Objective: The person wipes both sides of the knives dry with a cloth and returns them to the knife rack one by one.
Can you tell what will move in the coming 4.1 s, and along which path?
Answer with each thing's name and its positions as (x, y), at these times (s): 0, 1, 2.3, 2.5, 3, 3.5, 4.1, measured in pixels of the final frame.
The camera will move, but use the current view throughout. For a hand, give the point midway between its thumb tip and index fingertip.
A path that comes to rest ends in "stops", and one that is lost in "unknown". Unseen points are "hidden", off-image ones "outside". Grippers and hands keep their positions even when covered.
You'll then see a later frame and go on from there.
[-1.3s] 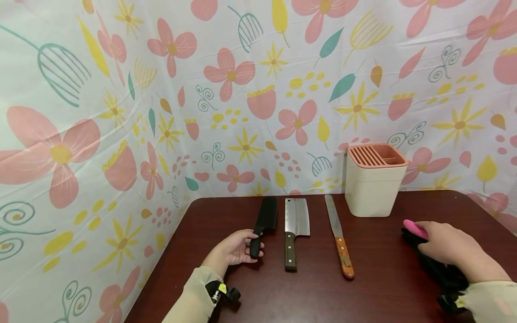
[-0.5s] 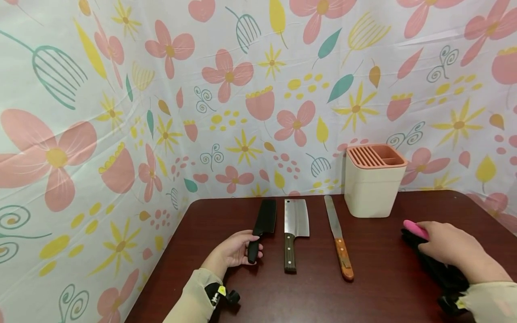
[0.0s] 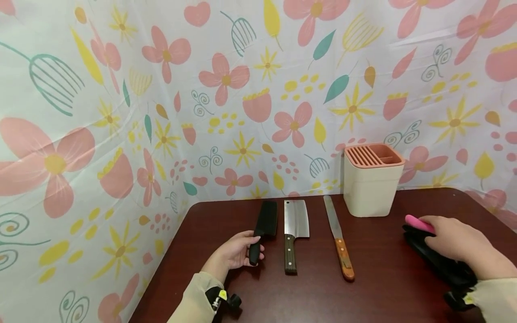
black kitchen knife: (263, 229) (271, 213) (285, 211) (284, 211) (284, 212) (283, 213) (278, 215)
pink and black cloth: (429, 247) (348, 188) (287, 178) (285, 180) (285, 180) (284, 184) (280, 199)
left hand: (268, 234) (280, 224) (294, 221) (292, 221) stops
right hand: (433, 227) (349, 173) (289, 174) (288, 177) (292, 177) (291, 180) (286, 192)

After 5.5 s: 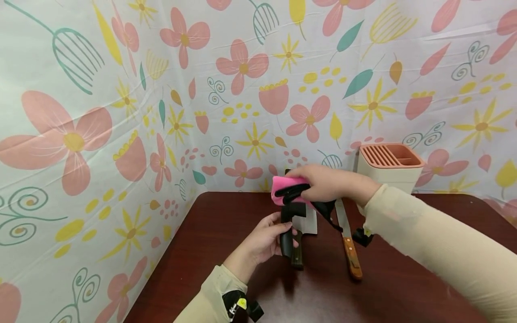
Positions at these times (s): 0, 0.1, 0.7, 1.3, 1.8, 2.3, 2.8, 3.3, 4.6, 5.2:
pink and black cloth: (298, 192) (299, 186) (293, 165) (294, 165) (284, 179) (279, 190) (277, 197) (289, 202) (289, 161) (285, 172)
right hand: (300, 190) (299, 182) (302, 161) (303, 165) (291, 176) (285, 189) (283, 197) (293, 199) (298, 159) (294, 171)

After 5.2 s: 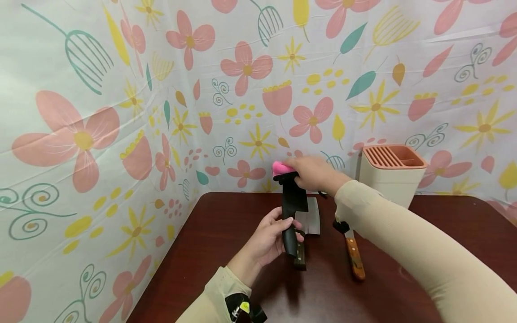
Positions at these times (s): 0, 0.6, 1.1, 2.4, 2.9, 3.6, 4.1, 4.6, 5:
pink and black cloth: (288, 172) (288, 186) (287, 194) (296, 209) (300, 213) (298, 217) (295, 222) (294, 226) (294, 233)
right hand: (297, 171) (297, 183) (296, 194) (301, 210) (307, 212) (305, 217) (304, 222) (303, 226) (304, 231)

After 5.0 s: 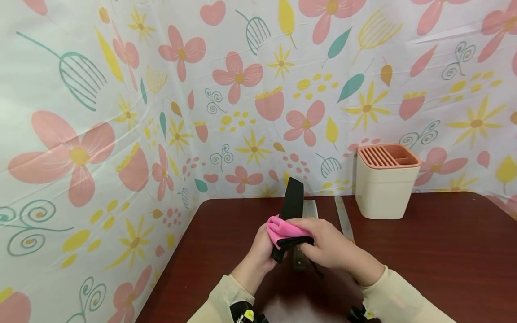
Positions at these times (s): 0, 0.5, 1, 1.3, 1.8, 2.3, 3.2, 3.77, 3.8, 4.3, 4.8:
pink and black cloth: (289, 236) (287, 249) (295, 256) (310, 225) (295, 223) (293, 227) (287, 243) (288, 253) (288, 253) (309, 219) (295, 228)
right hand: (299, 233) (297, 248) (299, 251) (314, 220) (303, 219) (302, 226) (298, 241) (300, 246) (301, 245) (318, 215) (305, 225)

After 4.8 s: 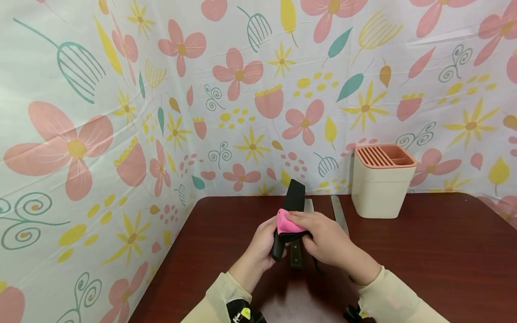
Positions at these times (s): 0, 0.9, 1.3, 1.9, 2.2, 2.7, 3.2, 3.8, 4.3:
black kitchen knife: (289, 211) (287, 214) (285, 216) (280, 218) (278, 215) (277, 213) (270, 209) (267, 207) (265, 208)
pink and black cloth: (293, 226) (289, 234) (285, 240) (283, 248) (282, 254) (290, 249) (311, 226) (343, 203) (345, 185)
left hand: (295, 216) (293, 219) (291, 216) (285, 217) (281, 216) stops
right hand: (304, 223) (301, 233) (298, 238) (296, 246) (296, 249) (303, 240) (323, 220) (349, 197) (352, 180)

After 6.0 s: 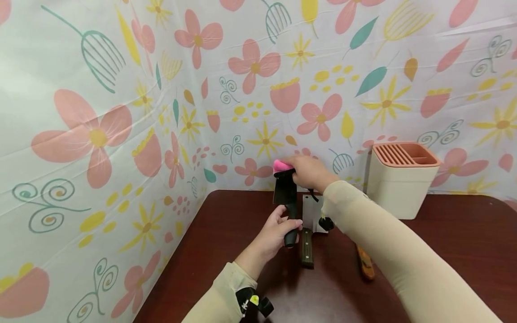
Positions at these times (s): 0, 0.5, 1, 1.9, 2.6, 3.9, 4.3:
pink and black cloth: (286, 168) (288, 171) (286, 185) (286, 202) (294, 202) (296, 169) (292, 173)
right hand: (296, 168) (297, 171) (296, 181) (294, 199) (298, 204) (303, 165) (300, 171)

